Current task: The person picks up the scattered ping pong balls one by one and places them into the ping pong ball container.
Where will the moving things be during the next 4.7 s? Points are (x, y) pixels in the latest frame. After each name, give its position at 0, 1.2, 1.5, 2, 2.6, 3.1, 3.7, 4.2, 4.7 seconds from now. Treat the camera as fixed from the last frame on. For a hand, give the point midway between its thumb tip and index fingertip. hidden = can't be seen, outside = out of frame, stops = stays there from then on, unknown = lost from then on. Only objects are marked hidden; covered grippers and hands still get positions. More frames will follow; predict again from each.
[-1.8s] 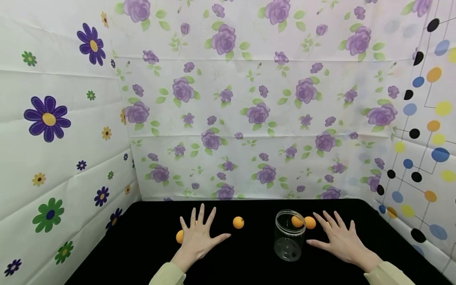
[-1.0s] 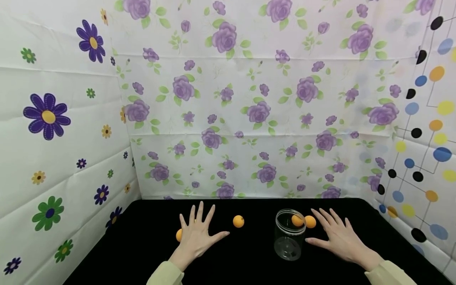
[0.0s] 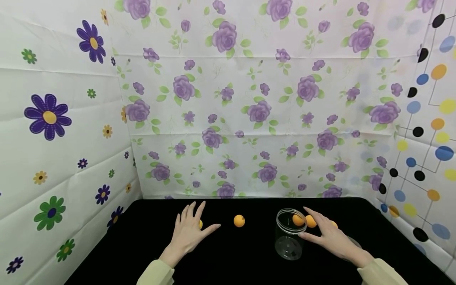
clear plastic jar: (290, 234) (290, 234) (290, 234) (290, 234) (287, 235) (282, 236) (280, 236) (278, 237) (276, 238)
left hand: (209, 210) (189, 206) (185, 206) (179, 210) (177, 214) (179, 215) (181, 221) (181, 224) (183, 228)
right hand: (299, 217) (292, 216) (291, 215) (290, 215) (287, 216) (282, 217) (280, 217) (278, 218) (276, 220)

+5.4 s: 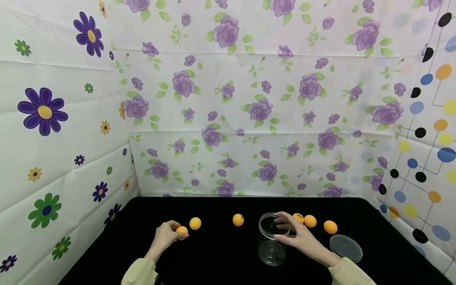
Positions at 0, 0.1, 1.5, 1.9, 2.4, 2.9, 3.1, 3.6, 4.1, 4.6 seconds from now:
orange ping pong ball: (182, 233) (182, 233) (180, 228) (183, 223) (187, 216) (196, 214) (200, 213) (206, 210) (213, 208) (221, 206)
left hand: (183, 229) (183, 230) (181, 225) (184, 220) (188, 213) (197, 211) (200, 210) (207, 207) (213, 205) (221, 202)

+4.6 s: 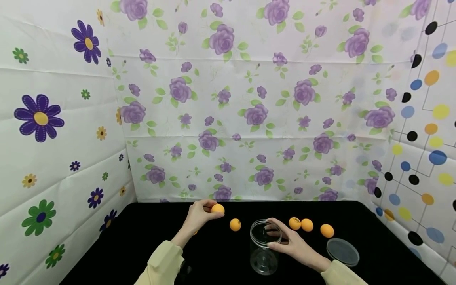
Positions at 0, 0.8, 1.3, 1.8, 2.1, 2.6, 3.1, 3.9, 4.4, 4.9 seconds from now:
orange ping pong ball: (217, 211) (229, 212) (236, 213) (242, 213) (246, 213) (250, 215) (254, 216) (259, 219) (262, 222) (262, 223)
left hand: (218, 207) (230, 208) (237, 209) (242, 209) (246, 209) (250, 211) (253, 212) (258, 215) (261, 218) (262, 219)

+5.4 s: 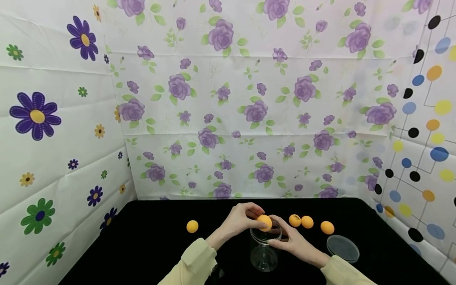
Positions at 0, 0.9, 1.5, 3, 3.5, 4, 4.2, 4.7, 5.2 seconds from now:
orange ping pong ball: (264, 223) (269, 257) stops
left hand: (262, 216) (260, 215) (254, 207) (234, 205) (228, 207) (223, 207) (222, 207) (218, 204) (213, 204)

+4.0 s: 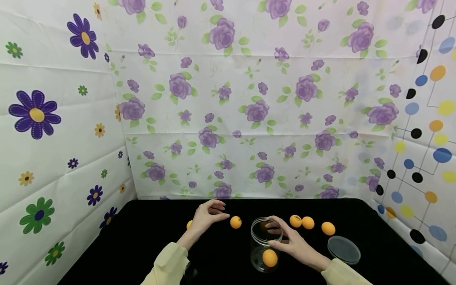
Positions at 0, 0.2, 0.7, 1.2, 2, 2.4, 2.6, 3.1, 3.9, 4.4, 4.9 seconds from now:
left hand: (223, 207) (222, 207) (218, 204) (213, 204) (206, 205) (201, 207) (198, 208) (193, 210) (190, 214) (190, 217) (191, 219)

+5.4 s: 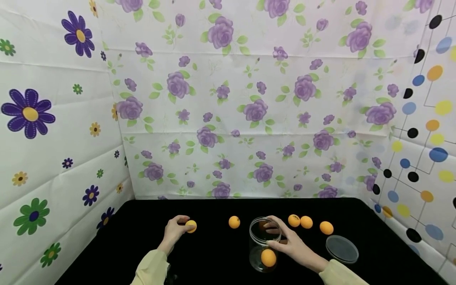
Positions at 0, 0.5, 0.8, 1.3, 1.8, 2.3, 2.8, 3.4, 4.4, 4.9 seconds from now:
yellow-orange ping pong ball: (191, 226) (190, 227) (190, 227) (191, 225) (191, 224) (197, 219) (202, 215) (205, 214) (210, 211) (216, 210)
left hand: (190, 221) (191, 222) (190, 223) (190, 221) (191, 219) (196, 215) (201, 211) (204, 209) (209, 206) (214, 205)

